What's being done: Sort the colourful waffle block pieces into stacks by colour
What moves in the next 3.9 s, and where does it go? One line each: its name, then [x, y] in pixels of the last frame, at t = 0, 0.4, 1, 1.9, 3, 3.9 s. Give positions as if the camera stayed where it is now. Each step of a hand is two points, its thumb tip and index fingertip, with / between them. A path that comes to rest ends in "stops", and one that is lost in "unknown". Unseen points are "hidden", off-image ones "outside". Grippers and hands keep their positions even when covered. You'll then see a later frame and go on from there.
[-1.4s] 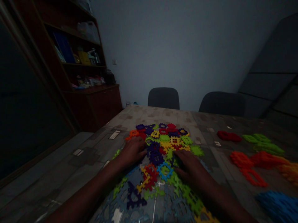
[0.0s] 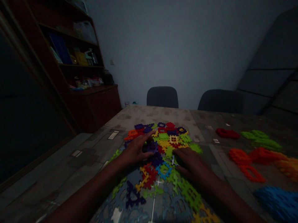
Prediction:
purple window-pattern waffle piece: [151, 147] [151, 148] [140, 134] [162, 174] [165, 167] [165, 167]
light blue square waffle frame: [164, 170] [164, 170] [185, 158] stops
left hand: [152, 153]/[155, 132] [151, 152]/[154, 133] [146, 141]/[144, 125] [155, 168]/[174, 151] [157, 169]/[166, 154] [150, 165]/[162, 152]
right hand: [180, 166]/[172, 153] [178, 165]/[172, 154] [150, 163]/[161, 154] [192, 169]/[184, 168] [191, 168]/[184, 169] [190, 168]/[184, 170]

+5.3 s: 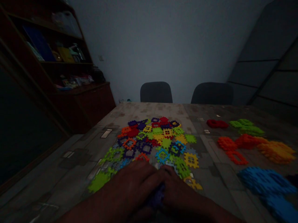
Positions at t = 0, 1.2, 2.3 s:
right hand: [152, 207]/[147, 198] [186, 147]/[179, 145] [159, 147]/[159, 139]

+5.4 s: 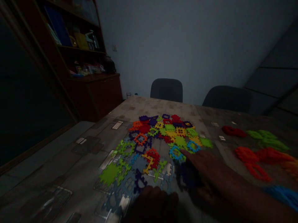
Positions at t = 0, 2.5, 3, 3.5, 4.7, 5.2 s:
right hand: [201, 188]/[182, 152] [185, 211]/[185, 197] outside/[277, 194] outside outside outside

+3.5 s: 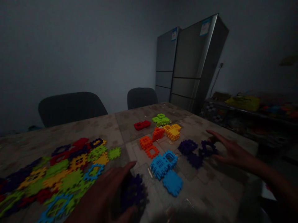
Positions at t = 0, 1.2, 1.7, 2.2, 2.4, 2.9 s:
purple square waffle frame: [208, 148] [202, 141] [202, 142] [194, 140] [192, 141] [192, 142]
right hand: [212, 153]/[206, 130] [204, 145]/[203, 128] [205, 147]/[200, 128] [200, 147]/[185, 128] [200, 147]/[183, 130] [199, 150]/[181, 133]

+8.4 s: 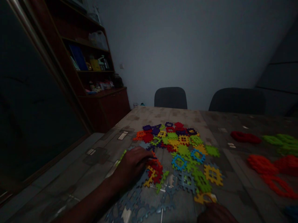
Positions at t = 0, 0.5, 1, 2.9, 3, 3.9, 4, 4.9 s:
purple waffle piece: hidden hidden hidden [142, 158] [142, 158] [143, 158] [143, 159] [150, 154]
purple waffle piece: hidden hidden hidden [151, 150] [151, 150] [155, 156] [155, 155] [163, 155]
orange square waffle frame: [153, 162] [151, 158] [151, 158] [144, 150] [141, 150] [142, 150] [142, 150] [146, 156]
left hand: [151, 160]/[156, 160] [168, 214]/[185, 205] outside/[187, 220] [135, 152]/[139, 152] [132, 151]/[138, 152] [137, 160]/[141, 163] [138, 161]/[140, 163] [145, 158]/[145, 158]

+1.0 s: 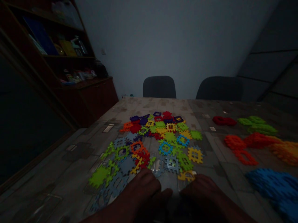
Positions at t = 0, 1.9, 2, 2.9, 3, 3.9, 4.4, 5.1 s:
purple waffle piece: hidden [129, 149] [129, 149] [130, 148] [130, 149] [135, 144] [152, 180] [165, 211]
purple waffle piece: hidden [138, 140] [138, 140] [142, 145] [142, 144] [150, 144] [189, 192] [188, 209]
orange square waffle frame: [136, 147] [131, 141] [128, 141] [128, 141] [128, 141] [132, 146] [135, 150] [135, 150]
left hand: [166, 214]/[170, 196] [121, 144]/[126, 143] [118, 143]/[125, 143] [123, 151]/[128, 153] [124, 151]/[126, 153] [129, 148]/[130, 148] [143, 192]/[145, 188] [152, 212]/outside

